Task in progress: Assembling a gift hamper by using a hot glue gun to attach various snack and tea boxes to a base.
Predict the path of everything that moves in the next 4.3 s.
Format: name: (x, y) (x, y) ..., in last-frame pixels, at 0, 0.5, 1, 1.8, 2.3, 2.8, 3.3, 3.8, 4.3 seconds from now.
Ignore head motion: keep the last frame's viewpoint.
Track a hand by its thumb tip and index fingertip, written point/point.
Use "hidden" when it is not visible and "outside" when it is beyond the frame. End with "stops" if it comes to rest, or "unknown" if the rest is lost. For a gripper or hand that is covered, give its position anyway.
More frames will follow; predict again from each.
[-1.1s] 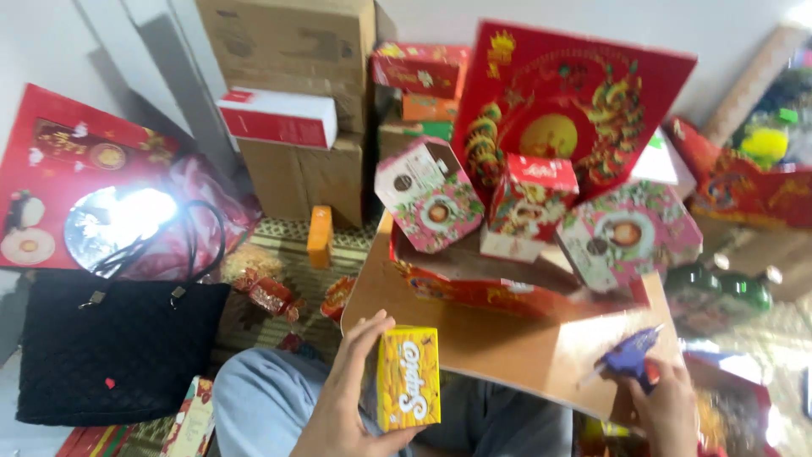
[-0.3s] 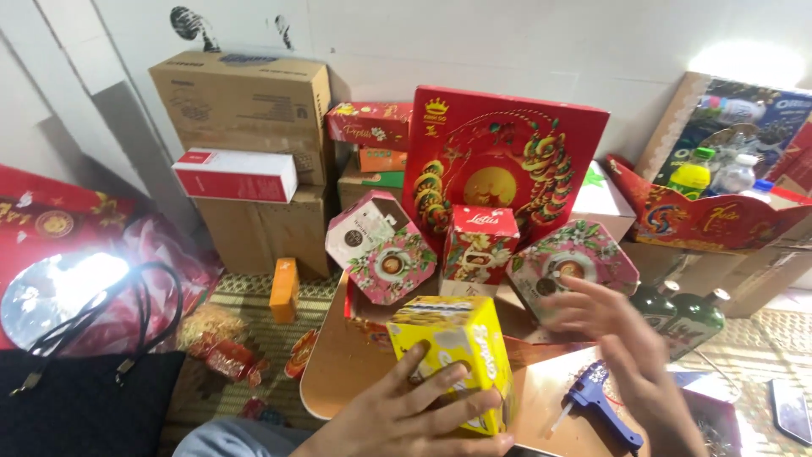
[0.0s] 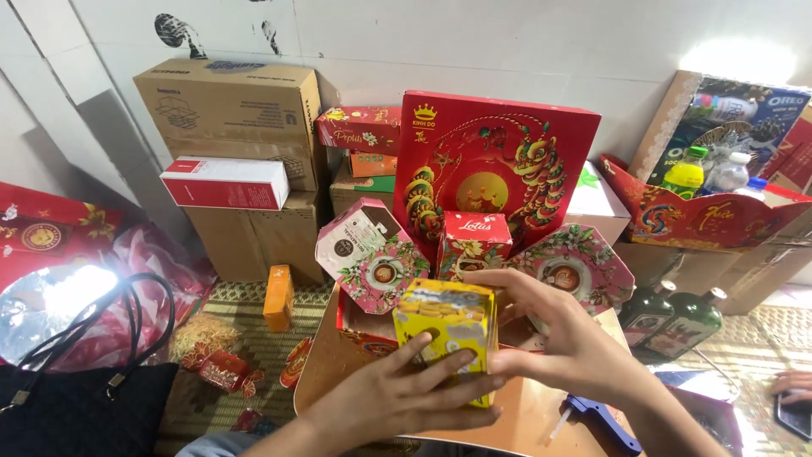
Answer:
yellow snack box: (445, 340) (506, 191) (483, 275) (479, 296) (478, 299) (475, 300) (473, 298) (478, 291) (476, 290)
left hand: (445, 395)/(499, 405) (410, 300)/(420, 252) (408, 332)/(401, 278) (443, 341)/(442, 310) (442, 347)/(440, 318) (443, 350)/(439, 316) (439, 335)/(434, 304) (466, 302)/(467, 281) (465, 302)/(466, 283)
right hand: (484, 359)/(469, 278) (550, 176)/(532, 162) (521, 289)/(509, 236) (507, 316)/(496, 278) (505, 321)/(493, 283) (501, 320)/(491, 284) (498, 320)/(490, 282) (491, 313)/(489, 281) (502, 297)/(492, 282)

